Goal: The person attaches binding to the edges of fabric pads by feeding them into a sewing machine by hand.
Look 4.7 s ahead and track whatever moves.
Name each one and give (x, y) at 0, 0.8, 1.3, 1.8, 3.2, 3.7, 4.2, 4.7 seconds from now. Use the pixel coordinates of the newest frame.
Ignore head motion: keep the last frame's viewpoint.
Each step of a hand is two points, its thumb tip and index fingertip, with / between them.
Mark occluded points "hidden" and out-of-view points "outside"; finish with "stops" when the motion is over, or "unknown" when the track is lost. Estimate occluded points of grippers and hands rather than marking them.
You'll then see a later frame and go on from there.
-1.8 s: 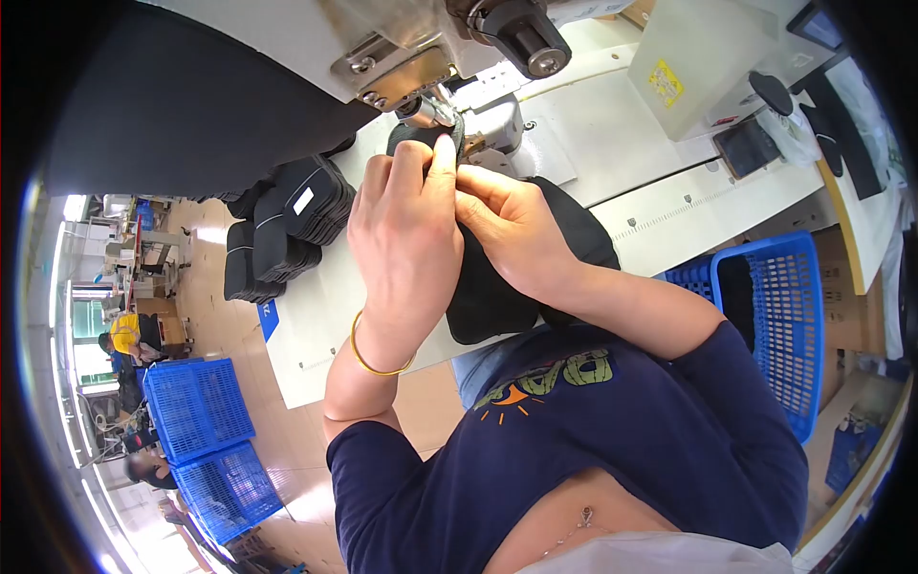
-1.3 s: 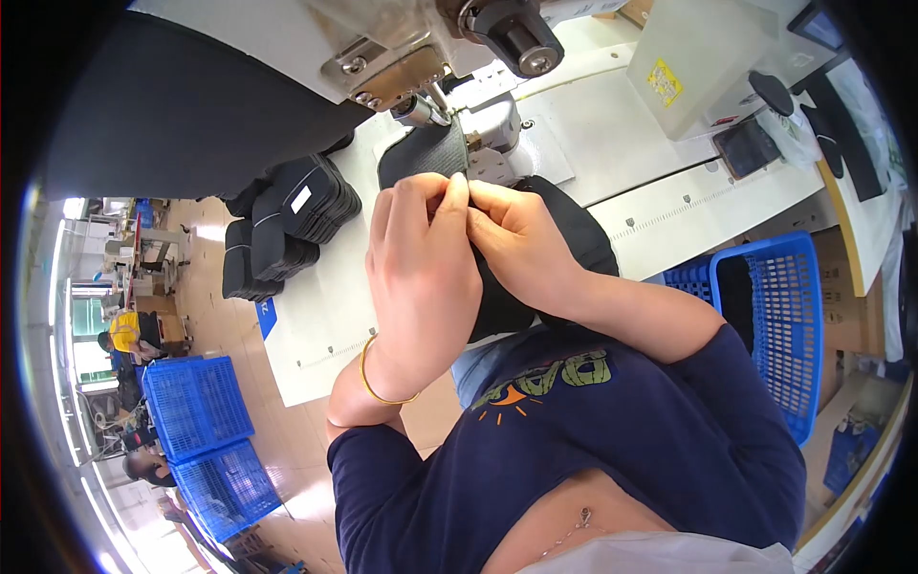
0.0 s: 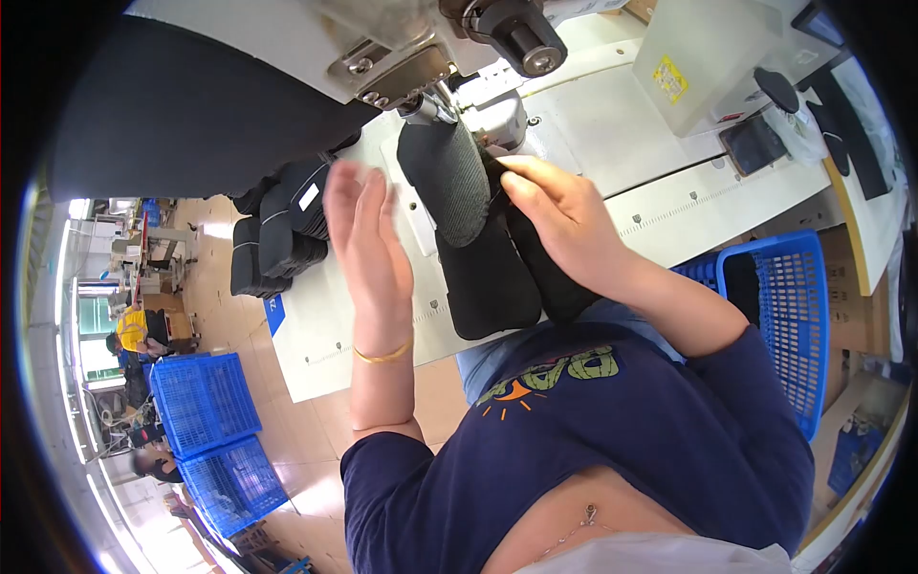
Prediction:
black fabric pad: (489, 280) (493, 270) (477, 256) (451, 232) (431, 158) (453, 143) (455, 136) (428, 127)
black fabric backing piece: (545, 258) (552, 241) (502, 179) (460, 187) hidden hidden hidden hidden
left hand: (366, 179)/(363, 157) (489, 265)/(441, 211) (460, 238)/(454, 203) (413, 218)/(399, 192) (397, 119)/(393, 105) (450, 206)/(443, 157) (454, 186)/(469, 157) (435, 185)/(452, 152)
right hand: (503, 187)/(499, 181) (563, 227)/(573, 197) (526, 208)/(515, 189) (534, 236)/(534, 230) (485, 161)/(475, 183) (491, 176)/(479, 182) (482, 211)/(455, 175) (459, 223)/(434, 158)

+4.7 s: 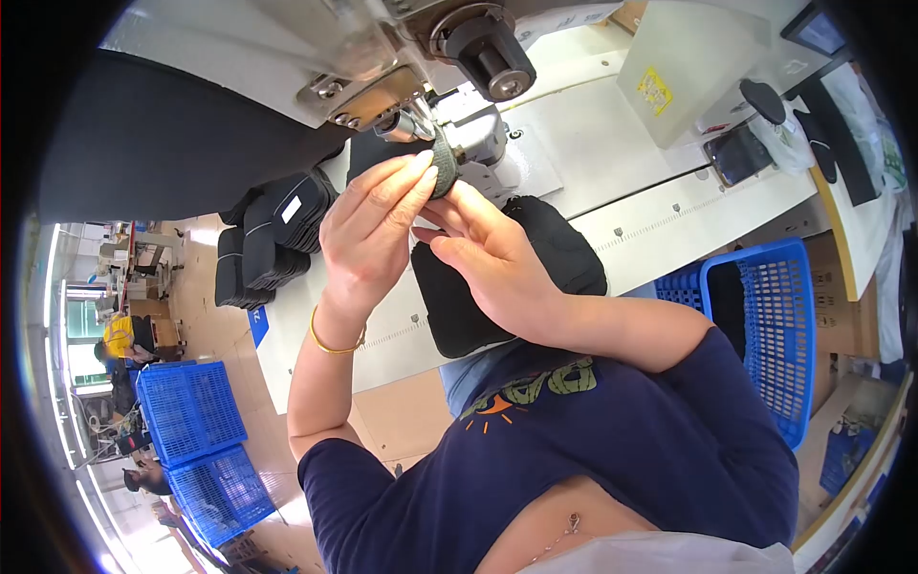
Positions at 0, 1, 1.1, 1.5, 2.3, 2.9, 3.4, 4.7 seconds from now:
black fabric pad: (397, 152) (385, 146) (386, 145) (430, 157) (423, 165) (416, 173) (399, 166) (386, 162)
left hand: (413, 202)/(429, 170) (422, 189)/(422, 144) (422, 188)/(424, 144) (423, 162)/(426, 146) (442, 214)/(449, 177) (452, 226)/(462, 183) (443, 210)/(453, 170) (432, 205)/(441, 167)
right hand: (436, 242)/(411, 175) (429, 213)/(411, 162) (433, 211)/(412, 163) (443, 223)/(428, 182) (470, 200)/(464, 220) (484, 209)/(460, 219) (473, 193)/(446, 200) (452, 195)/(421, 186)

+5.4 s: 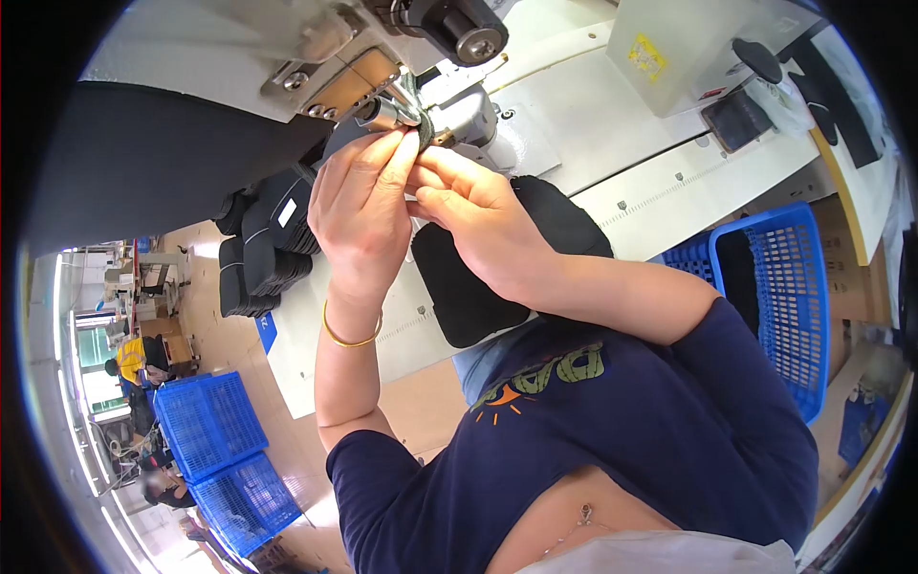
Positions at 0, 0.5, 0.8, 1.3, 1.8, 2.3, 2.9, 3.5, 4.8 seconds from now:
black fabric pad: (359, 138) (364, 134) (376, 137) (395, 136) (381, 153) (380, 167) (375, 151) (405, 171) hidden
black fabric pad: (462, 291) (462, 291) (462, 291) (462, 291) (462, 291) (462, 291) (462, 291) (462, 291) (390, 283)
black fabric backing piece: (561, 227) (561, 227) (561, 227) (561, 227) (561, 227) (561, 227) (561, 227) (561, 227) (500, 213)
left hand: (402, 174)/(410, 137) (402, 164)/(407, 133) (406, 163)/(412, 134) (393, 165)/(399, 141) (403, 211)/(408, 155) (421, 221)/(419, 177) (439, 193)/(433, 154) (409, 189)/(389, 146) (390, 262)/(380, 224)
right hand: (412, 193)/(387, 159) (416, 193)/(392, 151) (426, 192)/(397, 158) (447, 188)/(417, 165) (419, 200)/(413, 215) (425, 213)/(414, 223) (445, 182)/(428, 194) (441, 179)/(426, 193) (547, 176)/(543, 169)

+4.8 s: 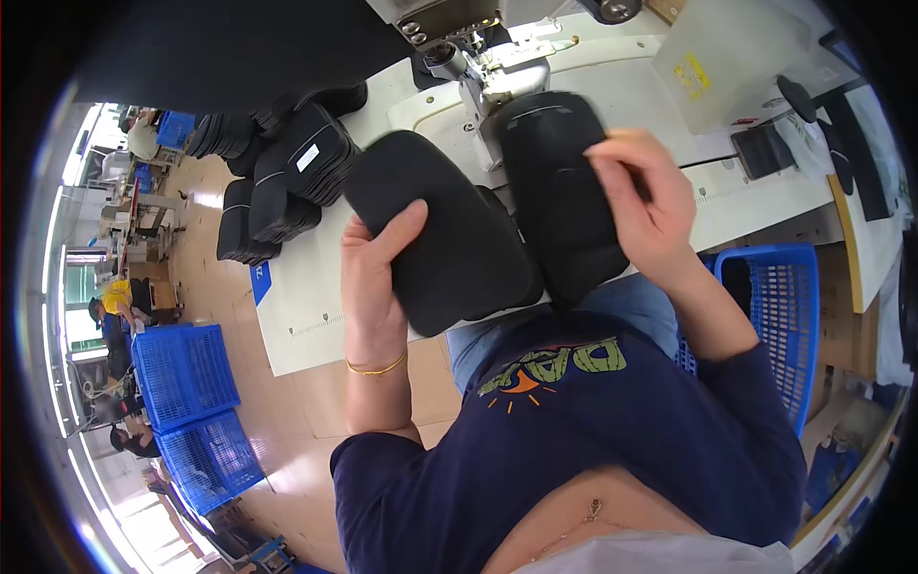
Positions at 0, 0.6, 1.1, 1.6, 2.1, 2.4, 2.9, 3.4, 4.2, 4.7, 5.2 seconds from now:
black fabric pad: (430, 230) (439, 199) (432, 161) (440, 122) (440, 117) (442, 111) (457, 95) (453, 97) (427, 80) (425, 76) (479, 95)
black fabric backing piece: (556, 179) (462, 149) (458, 111) hidden hidden hidden hidden hidden hidden hidden hidden
left hand: (426, 213)/(420, 174) (412, 196)/(402, 168) (416, 150)/(394, 121) (419, 88)/(412, 74) (413, 83)/(409, 69) (413, 71)/(411, 70) (467, 144)/(490, 113) (473, 144)/(493, 116) (447, 130)/(469, 96) (455, 132)/(472, 87) (462, 105)/(477, 86)
right hand: (601, 156)/(600, 148) (541, 212)/(544, 207) (527, 179)/(517, 182) (507, 126)/(494, 137) (507, 120)/(498, 137) (508, 117)/(498, 139) (513, 145)/(495, 135) (497, 159)/(480, 162) (465, 159)/(445, 107) (475, 158)/(451, 112) (478, 162)/(467, 132)

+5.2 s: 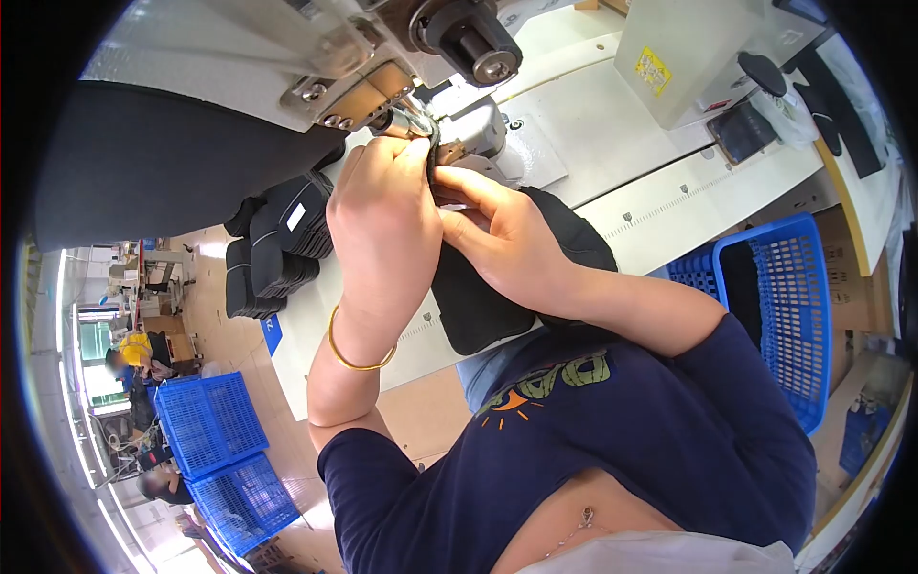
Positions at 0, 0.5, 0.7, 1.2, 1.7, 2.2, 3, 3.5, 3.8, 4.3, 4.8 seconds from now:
black fabric pad: (427, 149) (431, 158) (420, 151) (417, 163) (409, 169) (398, 155) (400, 158) (370, 157) (361, 146) (374, 144) (394, 142)
black fabric backing piece: hidden (446, 180) (456, 184) (477, 193) (482, 195) hidden hidden hidden hidden hidden hidden
left hand: (414, 161)/(424, 141) (420, 170)/(423, 147) (431, 187)/(432, 166) (445, 216)/(453, 174) (458, 218)/(459, 176) (428, 191)/(446, 153) (439, 196)/(449, 164) (424, 202)/(433, 160) (411, 191)/(420, 148) (415, 180)/(420, 145) (408, 168)/(414, 141)
right hand: (438, 214)/(427, 184) (448, 210)/(453, 220) (453, 202)/(458, 216) (479, 199)/(473, 217) (483, 201)/(457, 208) (466, 181)/(439, 190) (460, 187)/(433, 198) (441, 191)/(406, 170) (423, 190)/(396, 158) (438, 203)/(410, 166) (443, 199)/(412, 167)

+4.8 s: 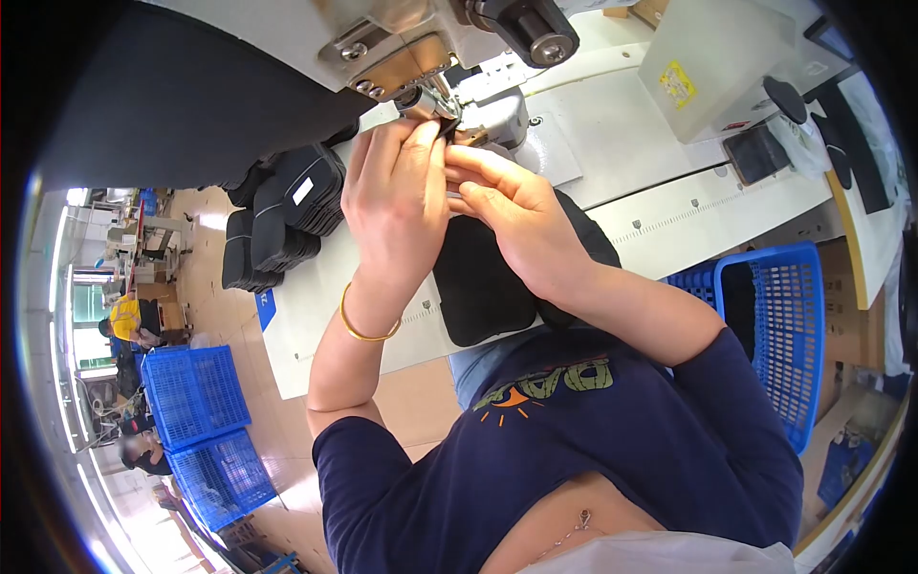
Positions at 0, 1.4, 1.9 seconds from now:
left hand: (428, 149)/(439, 123) (467, 198)/(475, 154) (463, 181)/(468, 145)
right hand: (462, 184)/(433, 149) (470, 174)/(451, 181) (466, 171)/(450, 183)

